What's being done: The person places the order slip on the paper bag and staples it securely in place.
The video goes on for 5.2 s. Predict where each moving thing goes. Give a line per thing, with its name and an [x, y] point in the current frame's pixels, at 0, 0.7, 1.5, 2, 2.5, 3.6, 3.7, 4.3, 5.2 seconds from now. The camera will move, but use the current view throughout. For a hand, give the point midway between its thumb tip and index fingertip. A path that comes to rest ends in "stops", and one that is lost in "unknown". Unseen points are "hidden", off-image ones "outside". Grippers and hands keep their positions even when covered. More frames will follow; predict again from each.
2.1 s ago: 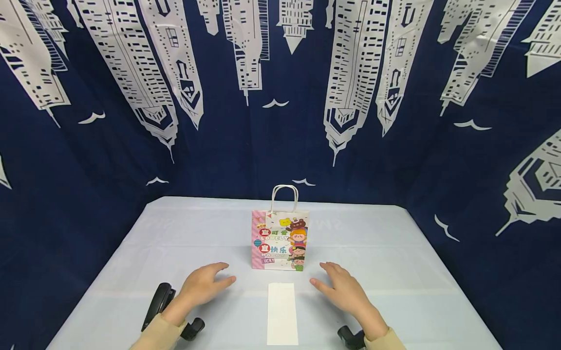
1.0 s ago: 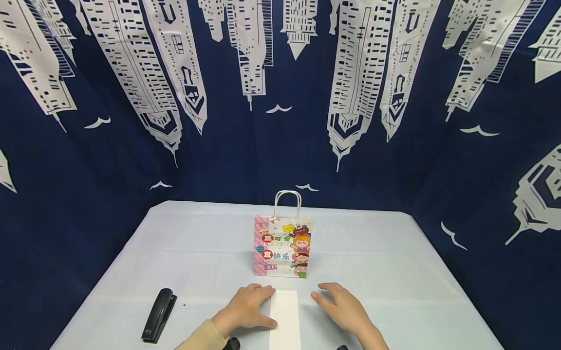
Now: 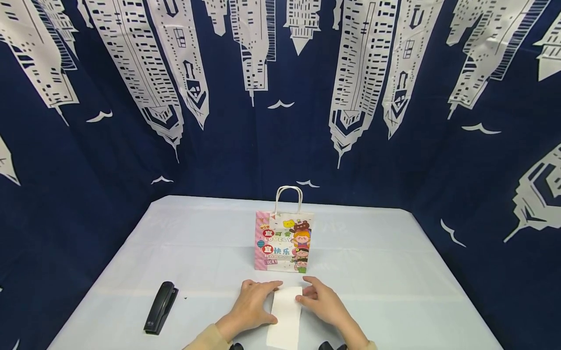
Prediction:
white paper order slip: [285, 316] [287, 313] [284, 300] [282, 281] [283, 266] [282, 250] [282, 249] [282, 243] [281, 236]
left hand: [286, 302] [284, 283] [280, 276] [278, 262] [278, 251] [278, 235] [278, 234] [279, 227] [278, 222]
right hand: [305, 288] [305, 286] [303, 276] [301, 263] [302, 251] [303, 234] [303, 234] [303, 227] [303, 222]

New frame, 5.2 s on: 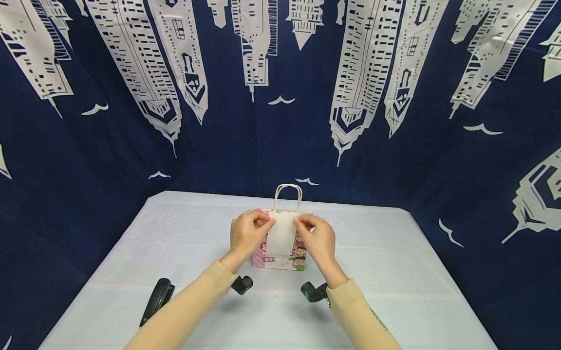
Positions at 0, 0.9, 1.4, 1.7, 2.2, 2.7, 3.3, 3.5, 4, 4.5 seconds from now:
left hand: [277, 221] [283, 211] [283, 213] [284, 213] [284, 213] [284, 213] [284, 213] [284, 212] [252, 213] [209, 237]
right hand: [302, 221] [302, 218] [302, 218] [303, 217] [304, 217] [305, 209] [301, 216] stops

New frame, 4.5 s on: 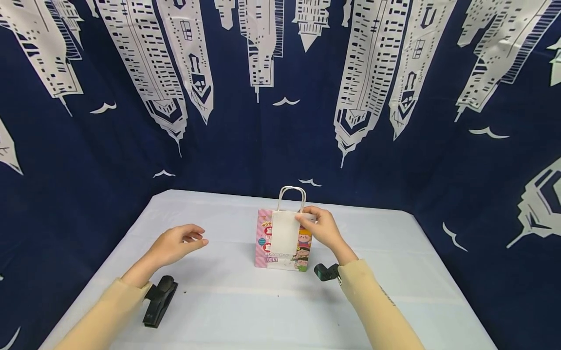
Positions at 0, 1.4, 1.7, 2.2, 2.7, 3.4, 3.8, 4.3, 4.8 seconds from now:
black stapler: [160, 302] [162, 300] [164, 297] [172, 285] [190, 273] [221, 249] [235, 239] [238, 230] [251, 221]
left hand: [212, 236] [168, 304] [169, 301] [178, 288] [199, 274] [227, 251] [238, 240] [240, 228] [256, 215]

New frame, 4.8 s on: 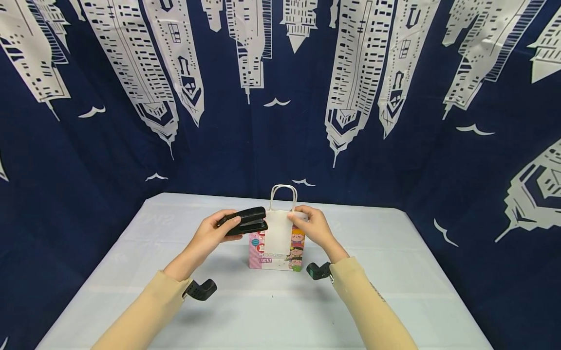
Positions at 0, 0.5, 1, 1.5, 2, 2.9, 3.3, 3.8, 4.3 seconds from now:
black stapler: [242, 222] [258, 215] [262, 208] [269, 207] [273, 206] [277, 206] stops
left hand: [247, 216] [264, 214] [263, 205] [274, 206] [280, 205] [284, 201] [285, 200] [289, 197] [289, 195]

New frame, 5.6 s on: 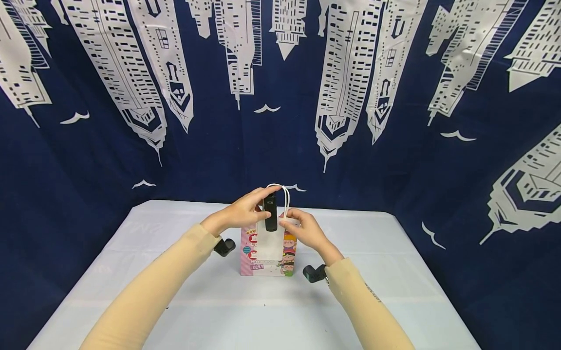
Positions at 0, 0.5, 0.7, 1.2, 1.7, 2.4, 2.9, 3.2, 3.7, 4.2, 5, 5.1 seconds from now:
left hand: [281, 200] [281, 200] [281, 200] [270, 201] [269, 219] [268, 221] [268, 220] [268, 221] [268, 220] [276, 223] stops
right hand: [286, 222] [278, 218] stops

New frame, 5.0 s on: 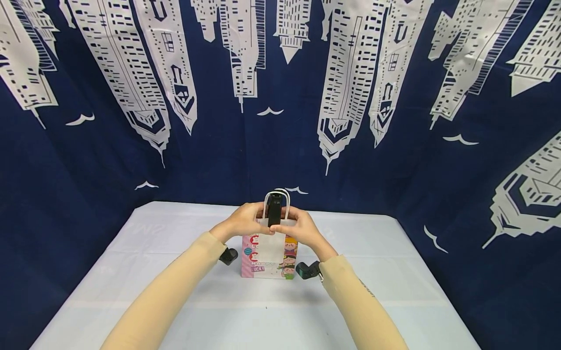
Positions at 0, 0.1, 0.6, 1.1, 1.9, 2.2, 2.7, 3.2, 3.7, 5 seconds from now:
left hand: [281, 223] [281, 223] [281, 225] [282, 224] [281, 225] [280, 226] [277, 202] [276, 191] [275, 198] [282, 200]
right hand: [279, 222] [279, 222] [279, 223] [280, 222] [280, 223] [280, 222] [280, 223] [280, 224] [282, 223] [289, 206]

